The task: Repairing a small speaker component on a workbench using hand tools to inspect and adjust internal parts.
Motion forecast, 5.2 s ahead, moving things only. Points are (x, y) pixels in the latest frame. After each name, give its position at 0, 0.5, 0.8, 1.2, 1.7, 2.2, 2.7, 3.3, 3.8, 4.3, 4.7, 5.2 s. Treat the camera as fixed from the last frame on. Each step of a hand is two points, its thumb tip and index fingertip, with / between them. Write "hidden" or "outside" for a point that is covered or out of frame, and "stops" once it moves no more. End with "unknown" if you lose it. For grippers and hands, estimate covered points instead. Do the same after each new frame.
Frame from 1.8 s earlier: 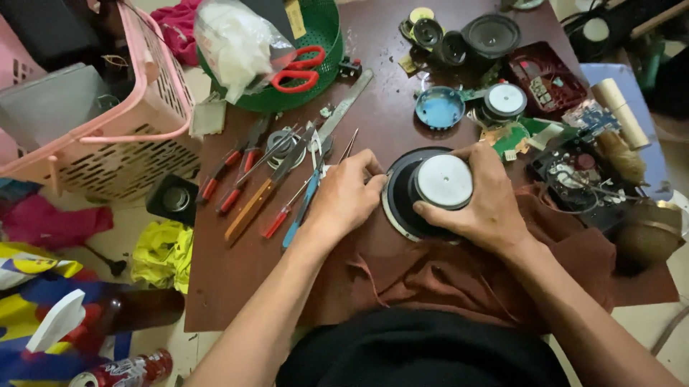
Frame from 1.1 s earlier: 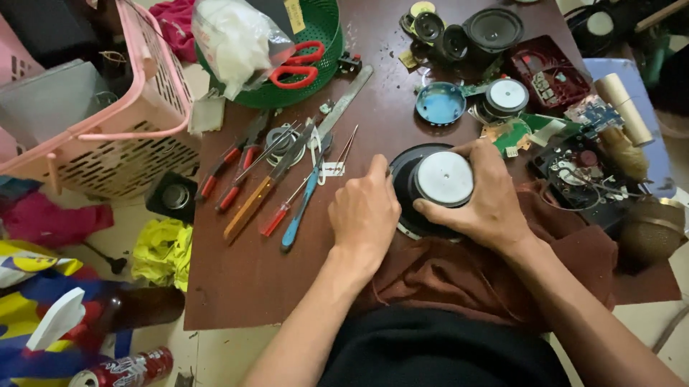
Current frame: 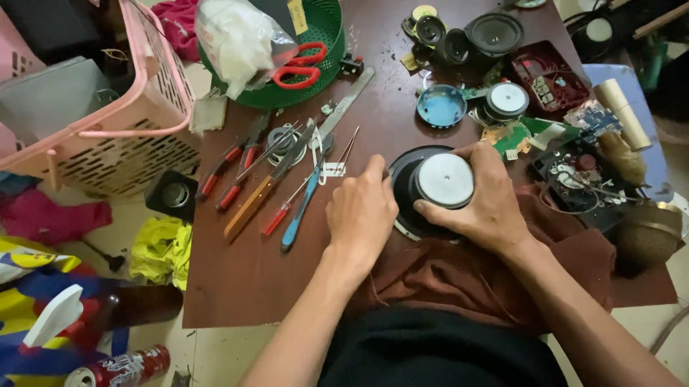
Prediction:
left hand: (387, 184)/(382, 178) (386, 199)/(376, 199) (375, 202)/(369, 202) (375, 198)/(371, 197) (374, 184)/(375, 185) (373, 185)/(375, 186) (373, 182)/(374, 182) (374, 180)/(376, 181) (374, 180)/(376, 183) (375, 183)/(375, 185) (378, 177)/(379, 179) (378, 177)/(380, 179)
right hand: (424, 207)/(455, 156) (420, 205)/(456, 157) (408, 200)/(454, 160) stops

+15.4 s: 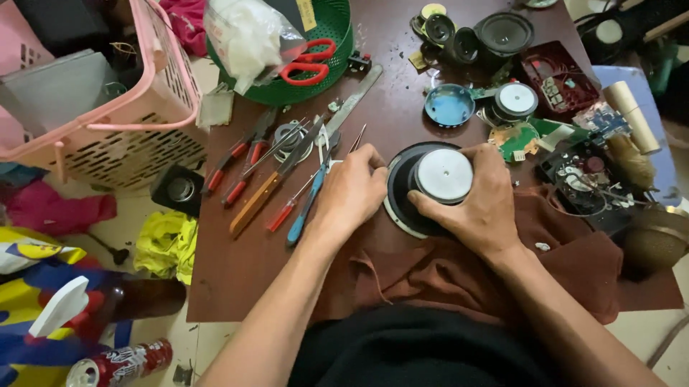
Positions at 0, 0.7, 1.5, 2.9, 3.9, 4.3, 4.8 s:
small black-handled screwdriver: hidden hidden (369, 216) (360, 188) (361, 204) stops
left hand: (382, 170)/(382, 170) (383, 170)/(383, 170) (386, 208)/(388, 213) (361, 204)/(365, 184) (337, 186)/(334, 178) (350, 171)/(347, 167) (367, 153)/(362, 146)
right hand: (415, 196)/(462, 156) (412, 196)/(459, 159) (436, 209)/(464, 150) (433, 193)/(476, 156) (420, 190)/(472, 162) stops

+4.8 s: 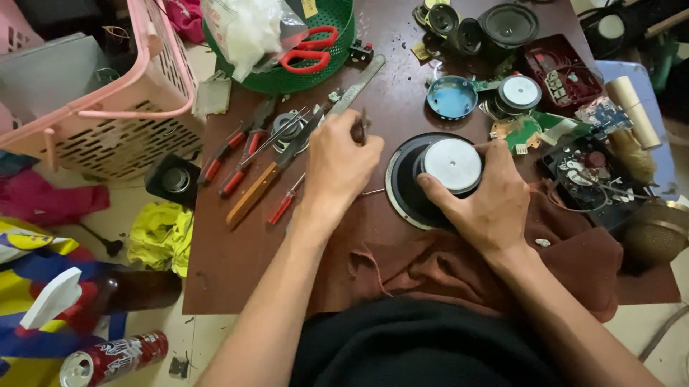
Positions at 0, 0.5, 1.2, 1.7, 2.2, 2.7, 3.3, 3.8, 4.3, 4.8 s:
thin metal tweezers: (363, 127) (375, 187) (376, 185) (376, 178) (372, 176) (370, 175) (370, 169) (371, 169) (378, 168) (376, 166)
left hand: (369, 142)/(364, 135) (382, 190)/(389, 181) (387, 184)/(383, 182) (386, 177)/(381, 176) (385, 179)/(379, 177) (382, 179)/(376, 176) (382, 174)/(376, 167) (384, 176)/(378, 170) (384, 174)/(382, 169) (386, 173)/(382, 165)

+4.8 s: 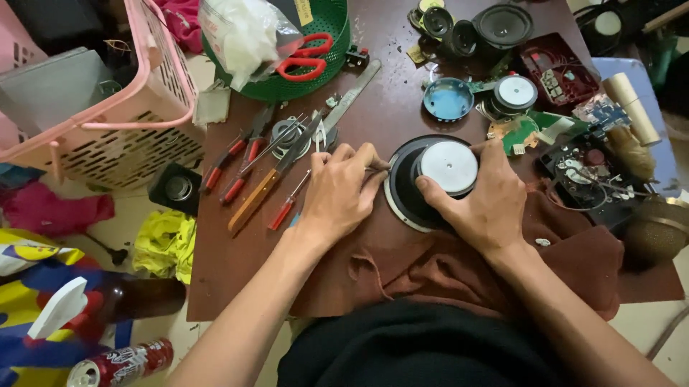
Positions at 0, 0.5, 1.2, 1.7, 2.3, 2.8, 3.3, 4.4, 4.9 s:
thin metal tweezers: (375, 170) (373, 182) (374, 170) (367, 179) (368, 182) (373, 188) (373, 186) (374, 184) (381, 172)
left hand: (385, 177)/(380, 169) (384, 188)/(377, 182) (387, 177)/(380, 171) (386, 178)/(374, 176) (381, 179)/(370, 177) (385, 185)/(374, 184) (385, 183)/(374, 182) (384, 184)/(373, 180) (387, 173)/(378, 170)

